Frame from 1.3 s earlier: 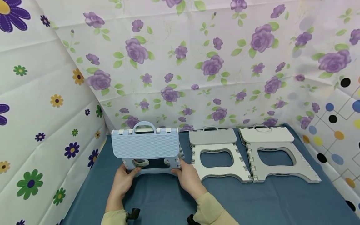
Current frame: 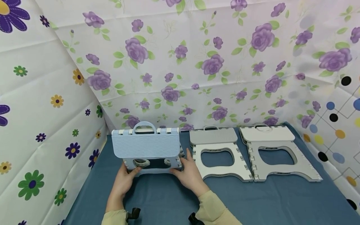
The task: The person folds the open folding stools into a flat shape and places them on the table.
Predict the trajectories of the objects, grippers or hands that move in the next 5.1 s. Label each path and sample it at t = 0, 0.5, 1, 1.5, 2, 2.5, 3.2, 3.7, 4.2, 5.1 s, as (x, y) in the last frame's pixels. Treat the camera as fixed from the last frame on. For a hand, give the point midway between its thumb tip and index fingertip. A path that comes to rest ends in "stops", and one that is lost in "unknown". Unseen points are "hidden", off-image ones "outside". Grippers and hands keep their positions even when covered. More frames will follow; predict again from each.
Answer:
light blue folding stool: (147, 151) (147, 151) (147, 152) (146, 152) (146, 153) (146, 153) (145, 153) (148, 149) (150, 146) (153, 157)
left hand: (135, 159) (136, 160) (136, 160) (135, 162) (135, 163) (135, 165) (134, 164) (132, 161) (126, 159) (129, 164)

